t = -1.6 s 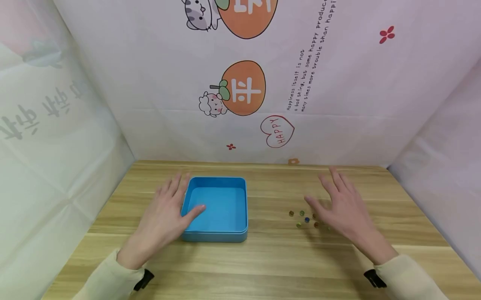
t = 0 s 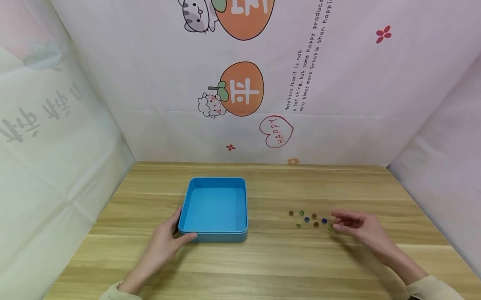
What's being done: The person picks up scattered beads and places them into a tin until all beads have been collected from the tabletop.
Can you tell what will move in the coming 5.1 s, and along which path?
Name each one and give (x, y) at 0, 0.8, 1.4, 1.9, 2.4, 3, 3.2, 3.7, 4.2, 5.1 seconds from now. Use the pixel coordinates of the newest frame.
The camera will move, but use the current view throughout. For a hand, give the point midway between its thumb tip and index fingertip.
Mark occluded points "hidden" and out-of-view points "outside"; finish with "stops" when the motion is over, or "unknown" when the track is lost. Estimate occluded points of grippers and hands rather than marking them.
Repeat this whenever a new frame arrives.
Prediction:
pale green glass bead: (330, 227) (330, 227) (330, 227) (330, 227) (330, 227) (330, 226) (330, 226) (329, 221) (324, 214) (306, 202)
right hand: (337, 218) (337, 226) (336, 227) (336, 226) (337, 227) (336, 227) (337, 225) (334, 221) (329, 214) (312, 202)

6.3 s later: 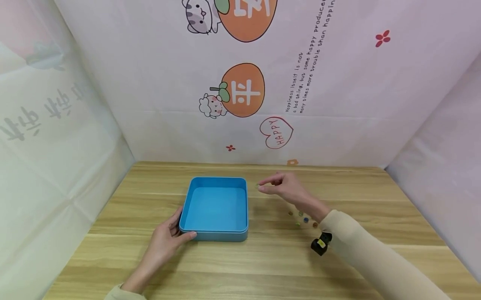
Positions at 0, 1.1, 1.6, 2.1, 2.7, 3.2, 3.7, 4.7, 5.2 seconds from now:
pale green glass bead: (259, 187) (220, 189) (213, 192) (212, 192) (219, 208) (219, 208) (219, 208) (219, 208) hidden
right hand: (264, 188) (226, 191) (219, 193) (218, 192) (241, 189) (271, 196) (302, 200) (326, 214) (329, 217)

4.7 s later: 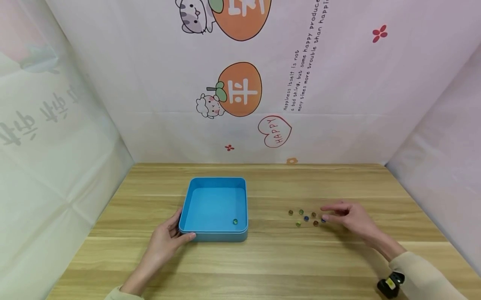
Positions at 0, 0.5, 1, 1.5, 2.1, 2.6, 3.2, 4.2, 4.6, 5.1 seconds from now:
dark blue glass bead: (323, 220) (323, 220) (323, 220) (324, 218) (324, 218) (322, 214) (305, 203) (260, 185) (243, 184) (228, 183)
right hand: (326, 213) (329, 215) (329, 218) (328, 219) (328, 219) (327, 215) (311, 204) (265, 186) (249, 185) (233, 186)

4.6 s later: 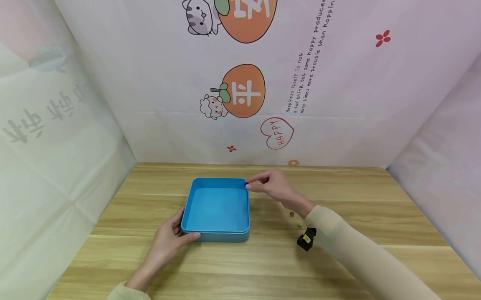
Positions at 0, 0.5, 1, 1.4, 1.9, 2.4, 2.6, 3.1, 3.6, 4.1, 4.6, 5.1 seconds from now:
dark blue glass bead: (246, 184) (231, 183) (219, 190) (215, 192) (214, 196) (215, 204) stops
right hand: (251, 185) (235, 186) (224, 191) (221, 192) (219, 192) (236, 188) (248, 189) (284, 201) (309, 207) (320, 210) stops

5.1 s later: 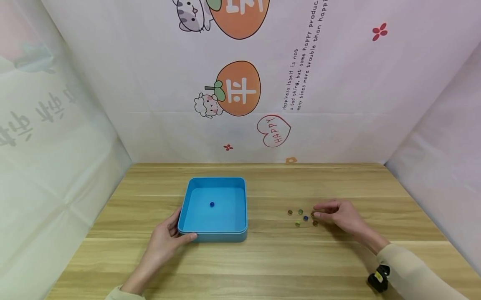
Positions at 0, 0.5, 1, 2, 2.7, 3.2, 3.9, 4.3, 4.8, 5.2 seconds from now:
amber glass bead: (313, 213) (313, 214) (313, 214) (309, 211) (295, 202) (278, 197) (253, 190) (240, 189) (222, 188) (217, 189)
right hand: (318, 212) (318, 214) (318, 215) (314, 211) (300, 203) (284, 198) (259, 191) (246, 190) (228, 189) (224, 189)

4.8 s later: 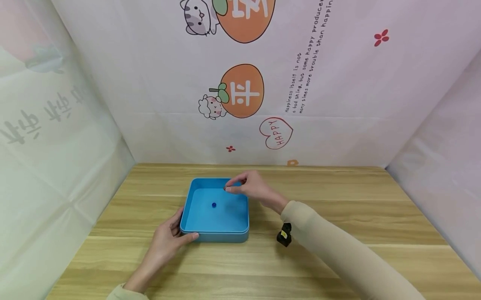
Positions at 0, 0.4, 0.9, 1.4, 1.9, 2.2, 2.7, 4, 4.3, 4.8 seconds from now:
amber glass bead: (225, 188) (221, 189) (219, 193) (223, 206) (223, 206) (223, 206) (223, 206) hidden hidden hidden
right hand: (231, 189) (226, 190) (225, 189) (245, 187) (271, 194) (282, 198) (299, 205) (319, 221) stops

